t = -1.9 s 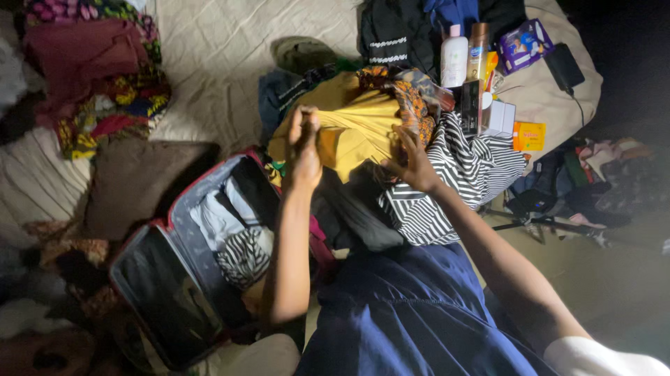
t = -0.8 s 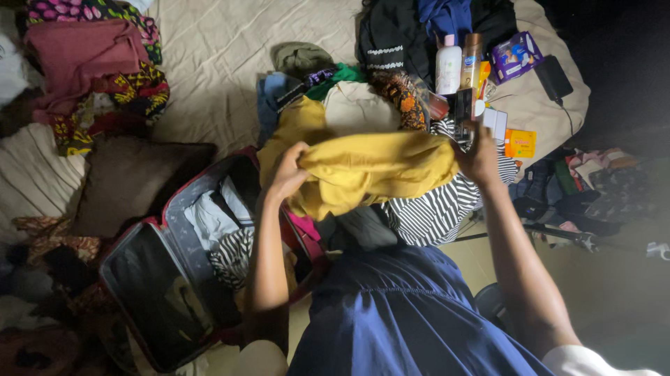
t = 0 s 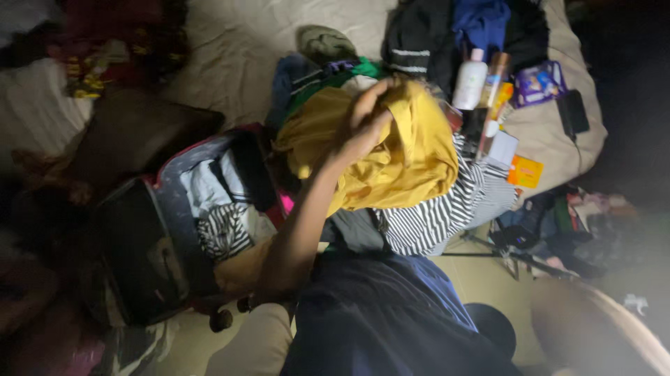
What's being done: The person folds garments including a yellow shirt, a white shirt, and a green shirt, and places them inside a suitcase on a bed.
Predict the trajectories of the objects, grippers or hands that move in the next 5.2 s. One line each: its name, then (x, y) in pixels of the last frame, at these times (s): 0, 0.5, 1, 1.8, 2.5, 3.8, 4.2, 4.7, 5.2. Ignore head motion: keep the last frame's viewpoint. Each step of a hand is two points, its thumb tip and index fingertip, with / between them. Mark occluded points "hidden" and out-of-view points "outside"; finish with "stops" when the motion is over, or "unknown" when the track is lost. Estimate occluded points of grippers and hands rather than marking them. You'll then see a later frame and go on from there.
mustard yellow shirt: (382, 151) (378, 163) (385, 179) (400, 78) (382, 124) (382, 149) (388, 134) (386, 136) (396, 155)
left hand: (390, 110)/(391, 82) (369, 148)/(354, 121) (370, 190)/(364, 176) (278, 124)/(281, 101) (343, 180)/(339, 160) (333, 202)/(327, 138) (325, 123)/(306, 81) (330, 110)/(324, 95) (329, 169)/(332, 151)
right hand: (454, 177)/(456, 157) (463, 198)/(473, 166) (445, 143)/(451, 129) (510, 150)/(508, 138) (362, 205)/(357, 182) (457, 165)/(457, 151) (450, 98)/(453, 97) (426, 116)/(430, 103) (465, 181)/(468, 132)

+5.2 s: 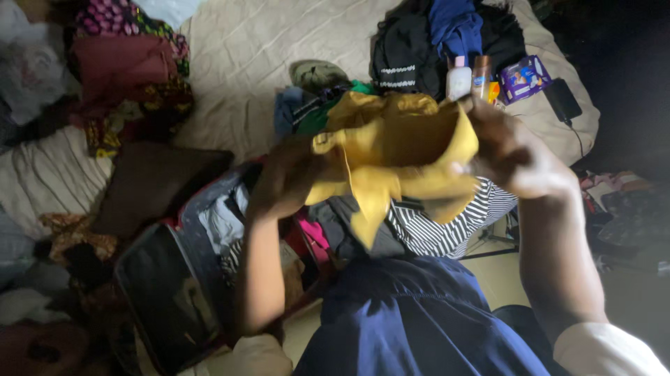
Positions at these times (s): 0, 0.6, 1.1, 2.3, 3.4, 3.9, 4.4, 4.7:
mustard yellow shirt: (389, 155) (388, 129) (398, 142) (386, 135) (365, 152) (348, 137) (379, 140) (385, 109)
left hand: (329, 178)/(330, 160) (323, 117)/(320, 119) (364, 114)/(365, 107) (373, 123)/(367, 120) (361, 163)/(347, 153) (366, 167)/(334, 130) (353, 169)/(336, 154) (245, 140)/(228, 122)
right hand: (455, 168)/(451, 123) (431, 107)/(433, 101) (418, 121)/(422, 113) (383, 141)/(388, 124) (367, 142)/(366, 108) (371, 121)/(369, 97) (441, 99)/(475, 69) (490, 62)/(535, 47)

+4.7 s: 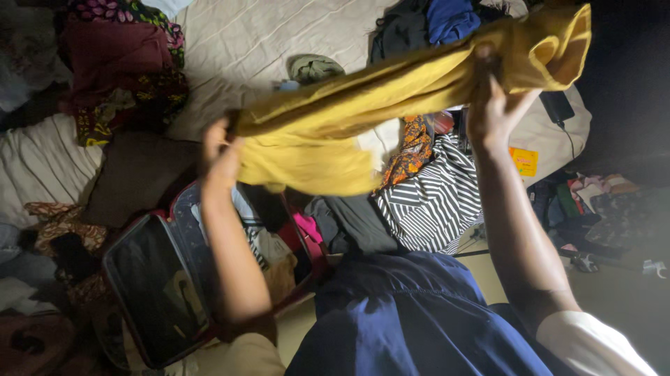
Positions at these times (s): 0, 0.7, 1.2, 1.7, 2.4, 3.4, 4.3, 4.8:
mustard yellow shirt: (382, 104) (431, 134) (328, 134) (352, 146) (400, 116) (388, 148) (380, 146) (374, 146)
left hand: (243, 136)/(226, 118) (334, 170)/(320, 163) (158, 128)/(131, 114) (371, 150)/(378, 144) (306, 169)/(296, 155) (377, 208)/(359, 171) (314, 157)/(319, 159) (312, 170)/(300, 151)
right hand: (483, 59)/(526, 44) (555, 65)/(572, 54) (452, 100)/(466, 75) (470, 155)/(468, 145) (538, 106)/(527, 96) (522, 164)/(521, 165) (319, 195)/(325, 193) (341, 198)/(337, 192)

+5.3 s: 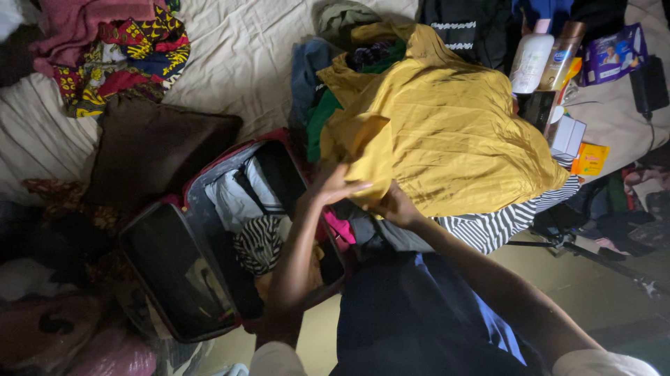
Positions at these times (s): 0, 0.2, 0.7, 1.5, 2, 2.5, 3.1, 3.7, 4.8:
mustard yellow shirt: (445, 138) (431, 136) (431, 127) (427, 133) (424, 135) (417, 127) (429, 133) (482, 122) (467, 175)
left hand: (367, 187)/(353, 166) (342, 195)/(318, 166) (323, 194)/(322, 187) (353, 101)/(337, 92) (332, 53)/(335, 50) (339, 32)/(342, 27) (420, 83)/(415, 84) outside (483, 116)/(466, 75)
right hand: (368, 206)/(368, 181) (366, 227)/(362, 180) (401, 205)/(385, 179) (409, 180)/(408, 158) (393, 27)/(404, 14) (399, 61)/(397, 56) (448, 29)/(438, 34) (462, 192)/(446, 184) (545, 121)/(554, 84)

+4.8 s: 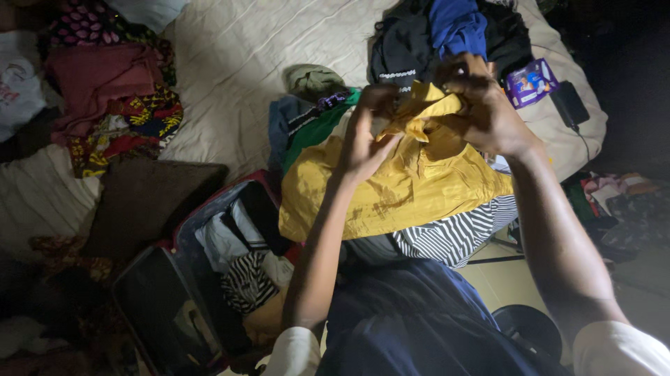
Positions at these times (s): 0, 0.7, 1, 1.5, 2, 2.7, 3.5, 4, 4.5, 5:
mustard yellow shirt: (396, 180) (403, 169) (393, 168) (394, 153) (384, 133) (391, 150) (387, 156) (380, 170) (374, 171) (385, 160)
left hand: (401, 132)/(383, 103) (305, 203)/(306, 199) (291, 185)/(269, 173) (376, 79)/(377, 73) (340, 30)/(326, 21) (416, 166)/(398, 141) (381, 229)/(378, 208) (306, 263)/(308, 244) (307, 146)/(295, 144) (345, 99)/(332, 102)
right hand: (437, 126)/(433, 96) (508, 20)/outside (483, 27)/outside (425, 52)/outside (456, 161)/(462, 149) (479, 172)/(500, 185) (481, 190)/(465, 192) (479, 197)/(478, 192) (441, 149)/(442, 144) (343, 115)/(352, 95)

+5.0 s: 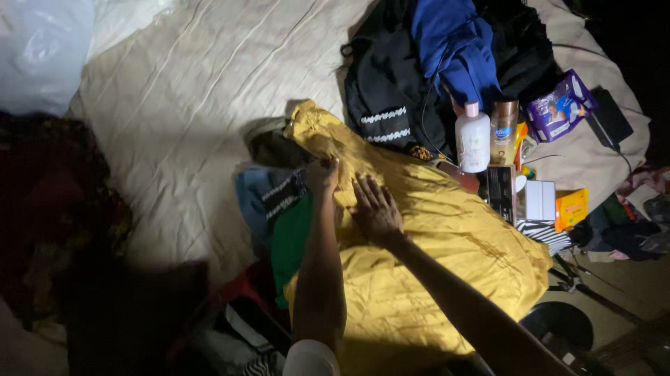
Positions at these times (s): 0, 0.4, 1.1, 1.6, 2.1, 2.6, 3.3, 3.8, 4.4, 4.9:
mustard yellow shirt: (414, 245) (420, 241) (432, 317) (427, 326) (425, 315) (416, 303) (417, 319) (427, 331) (420, 334) (433, 319)
left hand: (338, 159)/(322, 161) (330, 117)/(344, 120) (369, 309)/(354, 275) outside (363, 345)/(332, 332) (328, 263)/(313, 237) (329, 288)/(304, 259) outside (354, 372)/(329, 357) (351, 339)/(314, 341)
right hand: (352, 211)/(357, 182) (347, 210)/(356, 177) (456, 218)/(411, 216) (437, 311)/(430, 319) (459, 306)/(458, 300) (421, 236)/(416, 216) (446, 235)/(443, 218) (481, 310)/(472, 300) (464, 375)/(463, 354) (489, 304)/(516, 272)

